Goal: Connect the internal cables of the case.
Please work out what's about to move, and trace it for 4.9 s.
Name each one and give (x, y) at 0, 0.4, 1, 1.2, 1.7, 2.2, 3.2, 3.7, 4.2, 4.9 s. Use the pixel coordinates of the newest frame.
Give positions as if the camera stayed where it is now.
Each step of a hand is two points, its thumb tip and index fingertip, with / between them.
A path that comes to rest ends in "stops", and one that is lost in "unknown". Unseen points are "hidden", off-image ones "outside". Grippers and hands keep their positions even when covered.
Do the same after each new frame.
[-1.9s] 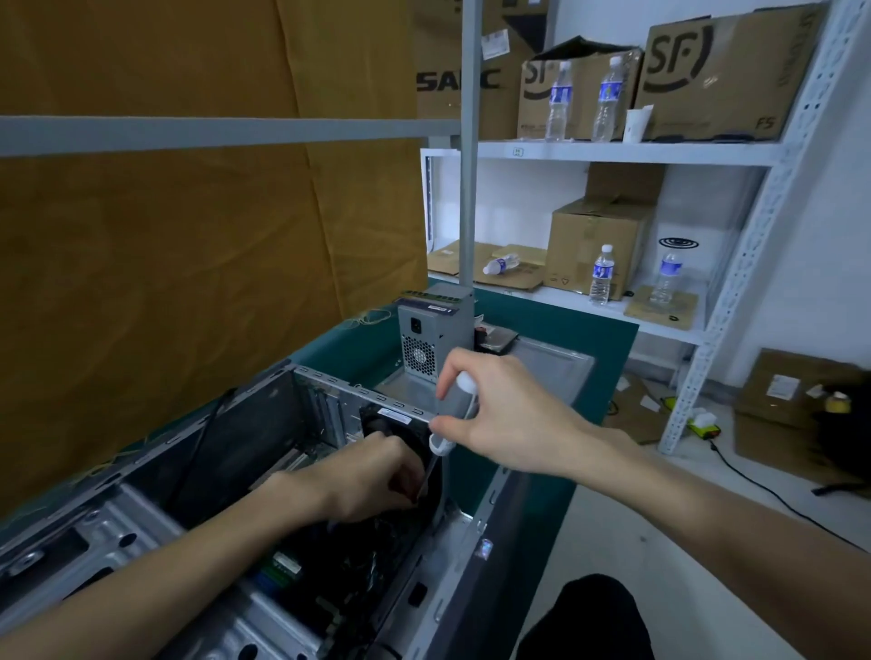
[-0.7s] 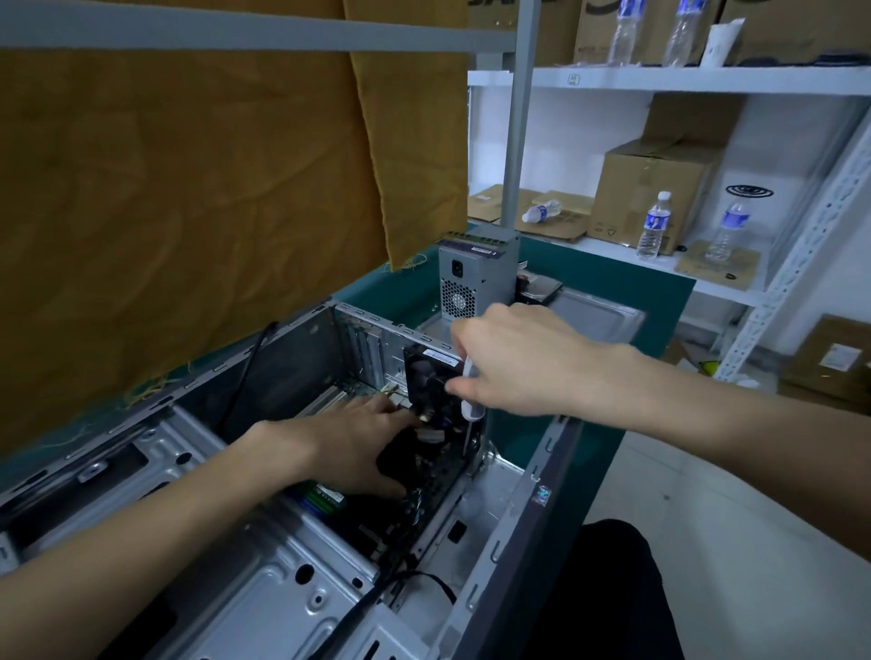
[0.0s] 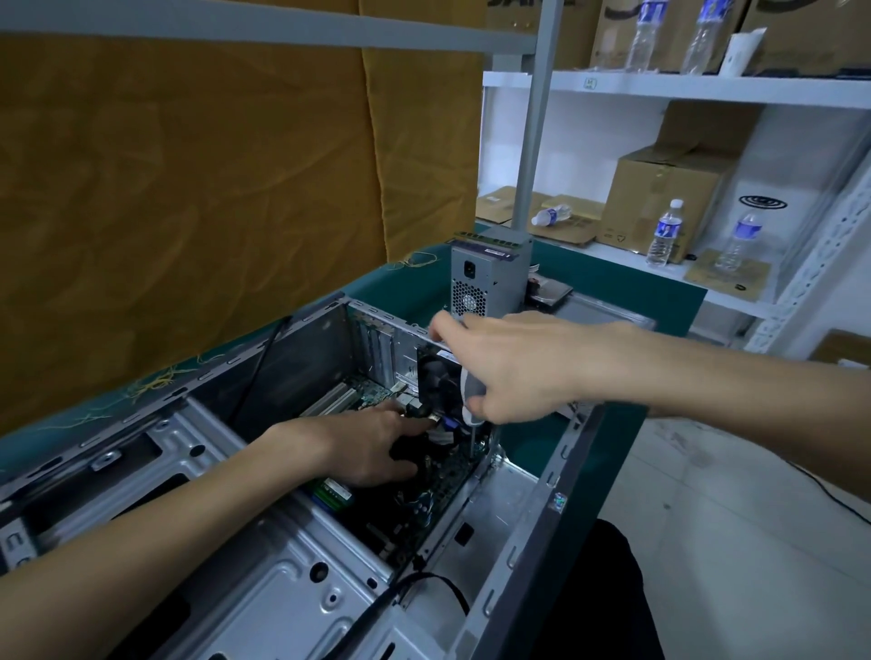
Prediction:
right hand: (460, 392)/(448, 340) (438, 386)/(451, 350) (448, 393)/(446, 355) (447, 385)/(455, 348) (456, 397)/(476, 365) (487, 393)/(481, 367) (448, 384)/(456, 359) (455, 401)/(457, 367) (460, 392)/(473, 371) (444, 387)/(477, 366)

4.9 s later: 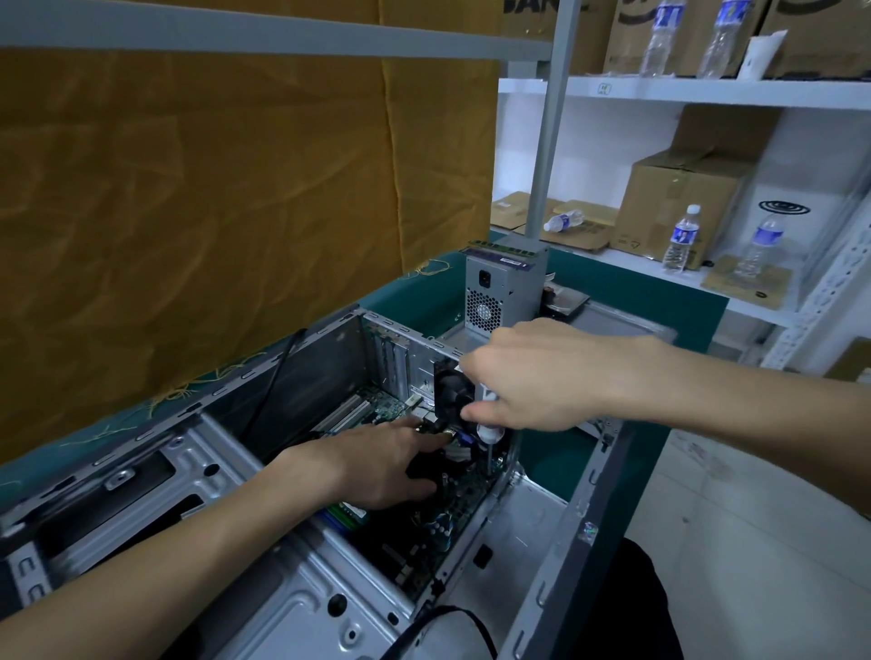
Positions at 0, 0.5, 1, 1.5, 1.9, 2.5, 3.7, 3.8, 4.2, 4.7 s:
white-handled screwdriver: (490, 427) (479, 424) (495, 417) (498, 423) (500, 413) (529, 329) hidden hidden hidden hidden
open desktop computer case: (327, 521) (327, 521) (327, 521) (327, 521) (327, 521) (327, 521) (352, 535) (338, 539) (312, 538) (306, 535)
left hand: (440, 480)/(456, 426) (437, 483)/(455, 427) (439, 482)/(456, 425) (441, 484)/(457, 430) (441, 482)/(453, 429) (404, 376)/(411, 365) (271, 484)/(236, 429) (255, 477)/(232, 404) (242, 483)/(230, 406) (245, 440)/(308, 362)
right hand: (463, 406)/(498, 384) (472, 420)/(468, 390) (492, 406)/(476, 396) (475, 402)/(495, 384) (472, 405)/(499, 380) (543, 330)/(532, 345) (450, 377)/(444, 339) (447, 389)/(449, 364) (354, 344)/(343, 326) (457, 367)/(446, 338)

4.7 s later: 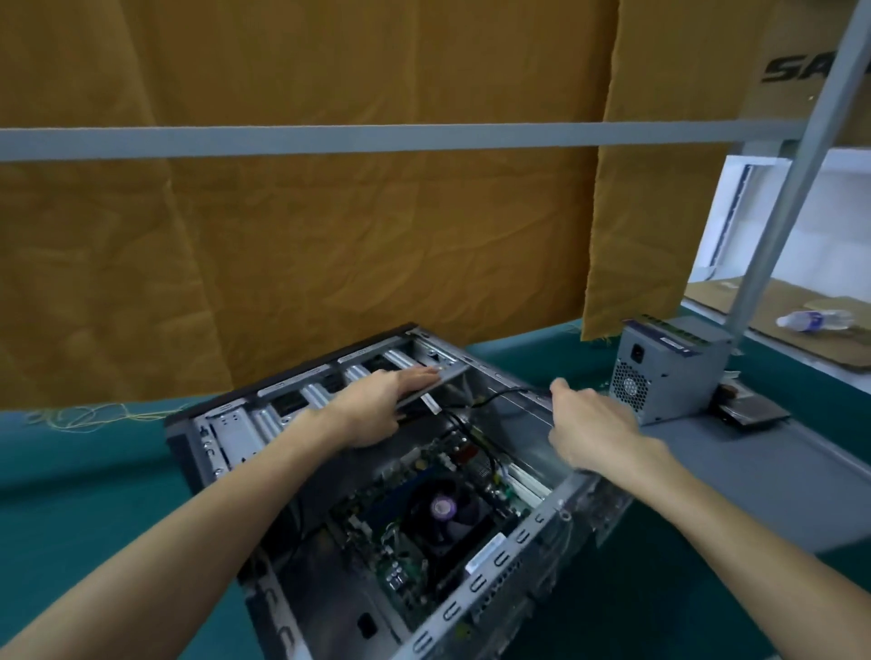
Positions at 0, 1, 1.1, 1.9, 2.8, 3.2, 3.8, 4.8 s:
open desktop computer case: (395, 497) (476, 516) (475, 514) (463, 501) stops
black cable with white tag: (297, 524) (297, 524) (297, 524) (385, 444) (562, 340) (553, 339) (460, 379) (482, 442)
black cable with colored connectors: (510, 391) (510, 391) (510, 391) (510, 391) (510, 391) (510, 391) (510, 391) (551, 453)
left hand: (381, 407)/(440, 370) (314, 428)/(305, 419) (308, 442)/(271, 447) (341, 391)/(317, 423) (539, 343)/(549, 368) (540, 339)/(547, 368) (546, 334)/(555, 344) (456, 439)/(450, 457)
right hand: (562, 420)/(562, 392) (427, 445)/(425, 432) (348, 480)/(353, 459) (426, 381)/(410, 397) (612, 293)/(588, 305) (647, 283)/(628, 294) (580, 309)/(576, 306) (515, 424)/(516, 419)

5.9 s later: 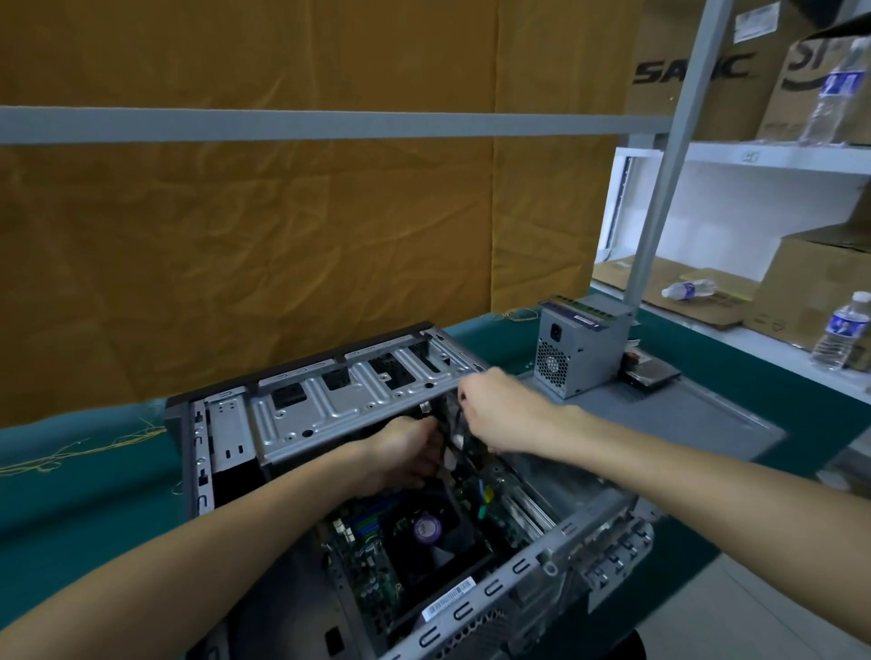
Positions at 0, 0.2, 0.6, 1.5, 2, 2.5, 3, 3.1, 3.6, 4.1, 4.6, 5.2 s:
black cable with white tag: (450, 442) (499, 385) (485, 390) (485, 391) (484, 406) (484, 425) (467, 416) (466, 407) (458, 431) (463, 428) (451, 432) (455, 448)
left hand: (439, 420)/(442, 448) (441, 446)/(433, 475) (385, 446)/(382, 451) (487, 392)/(497, 396) (478, 389)/(500, 403) (490, 395)/(507, 419) (479, 383)/(491, 387) (488, 397)/(492, 399) (474, 429)/(473, 430) (478, 431)/(477, 420) (462, 419)/(458, 415) (466, 415)/(465, 427)
right hand: (482, 404)/(480, 418) (529, 322)/(521, 332) (512, 334)/(507, 349) (492, 393)/(493, 388) (495, 393)/(488, 380) (490, 390)/(491, 397) (500, 388)/(490, 376) (503, 384)/(495, 375) (502, 391)/(492, 387) (502, 391)/(494, 387) (495, 401)/(481, 404) (465, 470)/(456, 480)

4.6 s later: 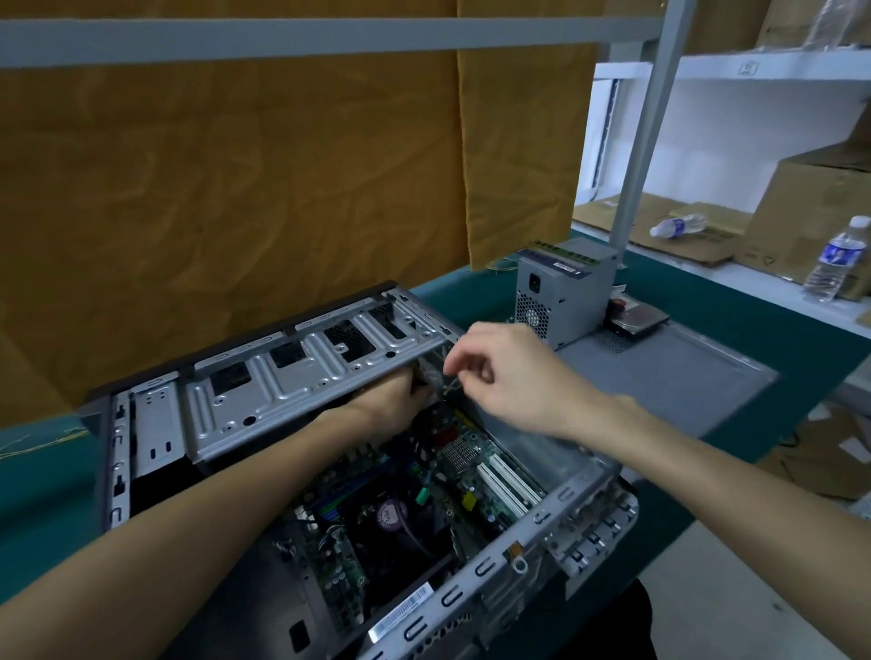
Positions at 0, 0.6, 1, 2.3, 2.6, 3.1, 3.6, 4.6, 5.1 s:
black cable with white tag: (422, 401) (422, 421) (418, 428) (384, 404) (418, 386) (419, 391) (438, 394) (429, 389) (431, 394)
left hand: (433, 387)/(429, 382) (433, 385)/(431, 399) (444, 375)/(443, 392) (320, 468)/(327, 466) (392, 374)/(410, 383) (421, 369)/(428, 359) (442, 394)/(445, 382) (446, 390)/(442, 377) (446, 403)/(447, 390)
right hand: (461, 368)/(446, 373) (435, 444)/(425, 456) (419, 472)/(427, 441) (433, 398)/(425, 400) (440, 390)/(426, 401) (434, 405)/(431, 411) (495, 331)/(485, 329) (466, 337)/(467, 353) (465, 339)/(469, 353)

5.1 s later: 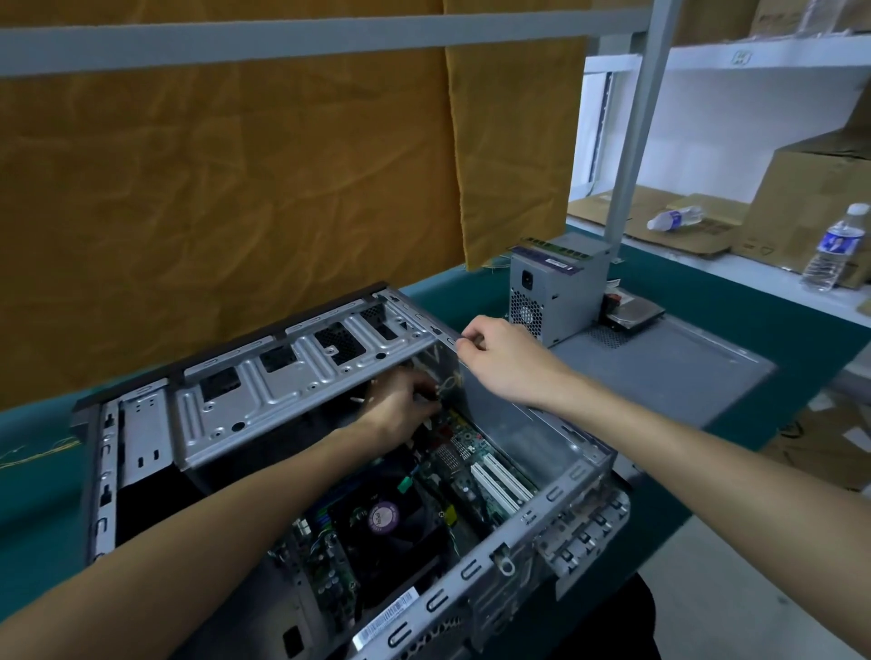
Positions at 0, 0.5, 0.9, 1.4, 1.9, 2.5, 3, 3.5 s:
black cable with white tag: (425, 395) (346, 432) (346, 431) (344, 433) (342, 433) (344, 433) (362, 402) (361, 401)
right hand: (455, 338)/(459, 353) (456, 338)/(460, 349) (454, 337)/(458, 348) (449, 346)/(456, 352) (454, 354)/(457, 349) stops

